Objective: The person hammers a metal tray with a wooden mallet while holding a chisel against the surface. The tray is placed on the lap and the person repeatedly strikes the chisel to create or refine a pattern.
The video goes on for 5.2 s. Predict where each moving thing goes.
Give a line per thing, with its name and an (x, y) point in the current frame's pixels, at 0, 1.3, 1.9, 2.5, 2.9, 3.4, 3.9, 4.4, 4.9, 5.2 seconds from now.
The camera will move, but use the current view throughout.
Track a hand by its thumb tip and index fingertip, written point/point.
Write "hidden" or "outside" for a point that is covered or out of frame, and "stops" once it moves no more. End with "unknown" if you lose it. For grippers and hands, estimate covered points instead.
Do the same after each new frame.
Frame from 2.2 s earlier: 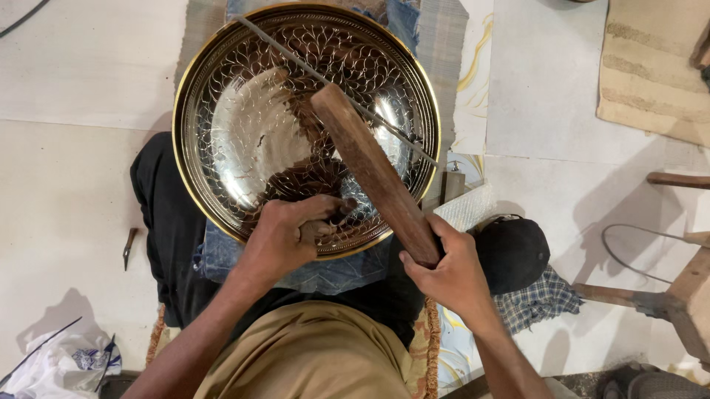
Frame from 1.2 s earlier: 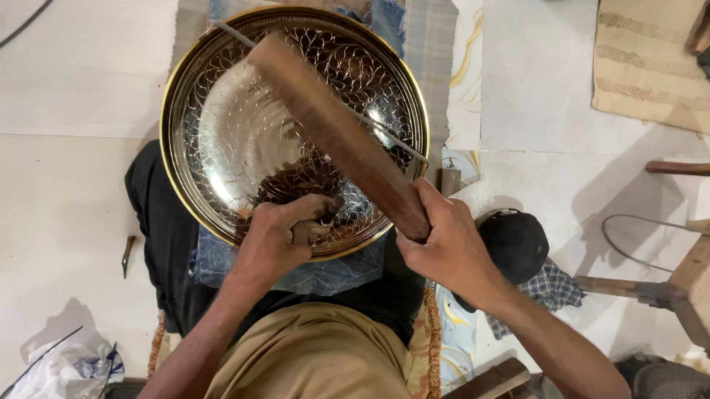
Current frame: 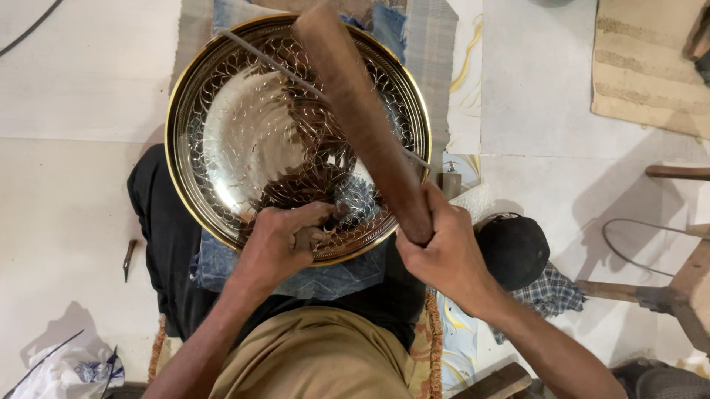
wooden mallet stick: (367, 123) (361, 170) (376, 164) (376, 177) (375, 186) (371, 199) (403, 166) (384, 172) (365, 188) (369, 186)
small metal chisel: (338, 212) (344, 217) (346, 217) (346, 218) (346, 218) (348, 218) (348, 216) (348, 215) (334, 195) (343, 210)
left hand: (302, 246)/(330, 208) (307, 243)/(337, 206) (305, 230)/(338, 210) (304, 239)/(339, 212) (303, 237)/(339, 215) (305, 237)/(344, 213) (302, 236)/(338, 211) (305, 228)/(343, 207) (305, 208)/(331, 191) (306, 219)/(336, 199)
right hand: (405, 231)/(416, 200) (397, 252)/(406, 224) (404, 249)/(412, 228) (408, 252)/(419, 225) (408, 261)/(415, 235) (405, 266)/(414, 236) (393, 251)/(411, 244) (402, 246)/(416, 227) (395, 262)/(405, 242) (379, 264)/(395, 248)

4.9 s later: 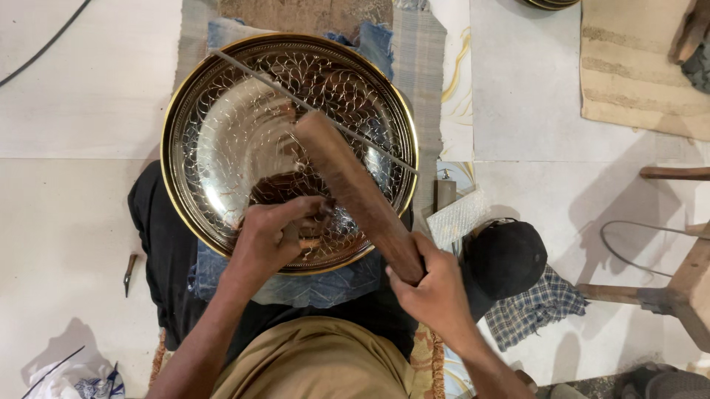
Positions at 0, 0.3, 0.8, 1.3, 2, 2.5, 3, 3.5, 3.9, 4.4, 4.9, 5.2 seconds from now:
wooden mallet stick: (361, 197) (365, 195) (390, 171) (355, 195) (341, 194) (362, 180) (360, 185) (378, 157) (333, 183) (341, 186) (360, 180) (357, 188)
small metal chisel: (330, 205) (339, 220) (340, 223) (336, 216) (333, 220) (337, 222) (334, 208) (334, 217) (329, 217) (331, 217) (332, 217) (316, 213)
left hand: (301, 219)/(326, 202) (303, 230)/(331, 210) (299, 239)/(332, 219) (306, 241)/(332, 209) (299, 238)/(331, 212) (297, 236)/(328, 213) (298, 227)/(324, 201) (293, 230)/(323, 210) (289, 234)/(320, 210) (305, 232)/(326, 208) (296, 222)/(320, 213) (295, 212)/(315, 197)
right hand: (392, 270)/(402, 250) (376, 272)/(392, 256) (394, 255)/(405, 240) (382, 263)/(394, 239) (404, 257)/(407, 227) (396, 251)/(406, 232) (380, 262)/(392, 245) (392, 248)/(400, 213) (395, 259)/(394, 232) (396, 253)/(402, 233) (390, 249)/(399, 232) (382, 264)/(394, 253)

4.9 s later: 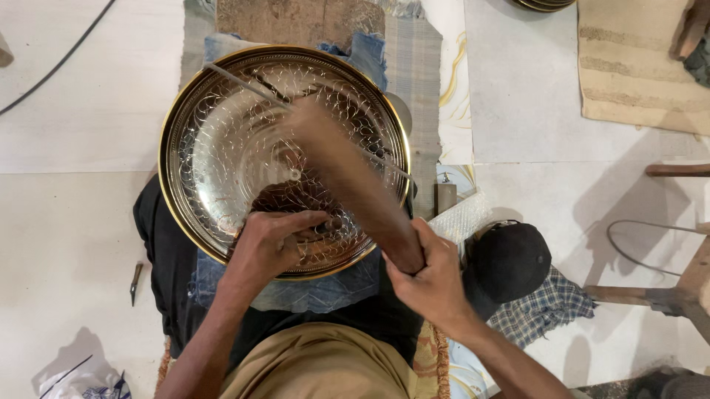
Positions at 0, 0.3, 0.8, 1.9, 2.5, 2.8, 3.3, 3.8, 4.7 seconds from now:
wooden mallet stick: (358, 185) (357, 193) (368, 200) (327, 190) (376, 166) (331, 194) (364, 179) (334, 201) (370, 173)
small metal chisel: (333, 223) (316, 219) (327, 216) (322, 214) (328, 215) (322, 217) (327, 216) stops
left hand: (298, 229)/(321, 219) (295, 219)/(315, 203) (317, 248)/(323, 207) (300, 236)/(319, 205) (292, 235)/(320, 206) (315, 239)/(323, 205) (311, 241)/(320, 208) (294, 225)/(318, 208) (289, 228)/(317, 204)
right hand: (390, 253)/(399, 236) (383, 269)/(395, 258) (383, 273)/(392, 257) (390, 257)/(391, 227) (391, 244)/(401, 214) (392, 259)/(395, 235) (387, 248)/(399, 237) (396, 262)/(401, 240) (386, 243)/(400, 231)

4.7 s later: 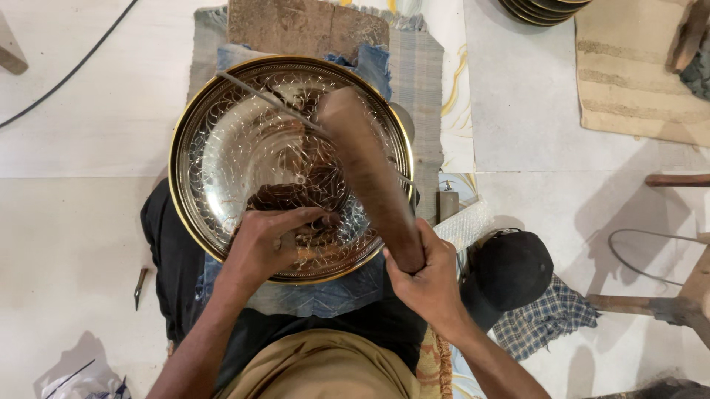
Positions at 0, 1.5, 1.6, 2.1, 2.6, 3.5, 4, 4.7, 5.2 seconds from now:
wooden mallet stick: (374, 180) (353, 206) (354, 204) (352, 218) (507, 289) (341, 209) (325, 224) (331, 206) (338, 204)
small metal chisel: (332, 219) (332, 224) (334, 224) (331, 228) (283, 197) (314, 242) (311, 250) (316, 244) (320, 243)
left hand: (293, 234)/(321, 210) (322, 255)/(325, 217) (320, 255)/(325, 219) (290, 239)/(326, 216) (294, 217)/(294, 197) (288, 262)/(308, 232) (290, 264)/(311, 242) (293, 264)/(311, 233) (296, 261)/(314, 234)
right hand: (390, 249)/(403, 237) (397, 265)/(404, 245) (396, 270)/(402, 249) (395, 277)/(400, 252) (379, 279)/(400, 276) (387, 272)/(393, 239) (407, 280)/(396, 241) (396, 276)/(399, 252) (390, 278)/(397, 260)

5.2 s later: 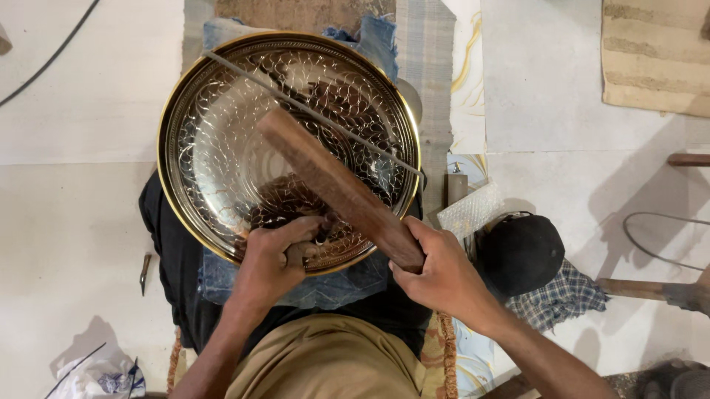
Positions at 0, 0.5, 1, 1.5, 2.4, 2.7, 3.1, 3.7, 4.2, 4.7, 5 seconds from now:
wooden mallet stick: (342, 190) (328, 208) (343, 175) (342, 190) (349, 153) (332, 191) (372, 140) (337, 194) (346, 187) (374, 168) (342, 203)
small metal chisel: (324, 228) (320, 234) (327, 230) (319, 224) (331, 227) (330, 232) (335, 228) (332, 232) (335, 232) (341, 232) (336, 234)
left hand: (300, 247)/(318, 220) (298, 247)/(319, 221) (295, 258)/(320, 223) (307, 237)/(327, 220) (304, 245)/(327, 220) (309, 248)/(329, 217) (305, 246)/(331, 217) (303, 254)/(332, 216) (303, 254)/(335, 220) (309, 258)/(337, 219) (305, 255)/(332, 224)
right hand: (395, 265)/(403, 247) (409, 261)/(400, 232) (398, 253)/(405, 231) (394, 262)/(400, 240) (399, 241)/(404, 221) (409, 260)/(408, 235) (403, 237)/(413, 218) (407, 262)/(409, 231) (406, 256)/(408, 229) (404, 250)/(415, 232) (414, 271)/(418, 244)

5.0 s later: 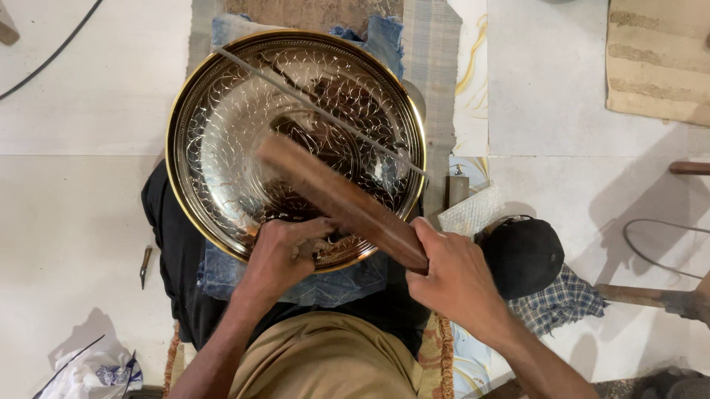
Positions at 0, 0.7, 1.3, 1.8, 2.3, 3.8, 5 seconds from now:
wooden mallet stick: (344, 202) (341, 194) (343, 186) (347, 174) (341, 183) (373, 188) (360, 177)
small metal chisel: (336, 233) (335, 231) (337, 230) (342, 224) (343, 226) (308, 216) (334, 201)
left hand: (305, 253)/(333, 223) (312, 248)/(331, 214) (308, 252)/(332, 215) (319, 244)/(335, 213) (317, 247)/(338, 213) (306, 224)/(323, 223) (303, 216)/(328, 195)
right hand: (413, 271)/(418, 245) (418, 262)/(415, 238) (418, 259)/(419, 235) (403, 250)/(404, 221) (425, 243)/(419, 211) (407, 262)/(417, 239) (391, 248)/(403, 225)

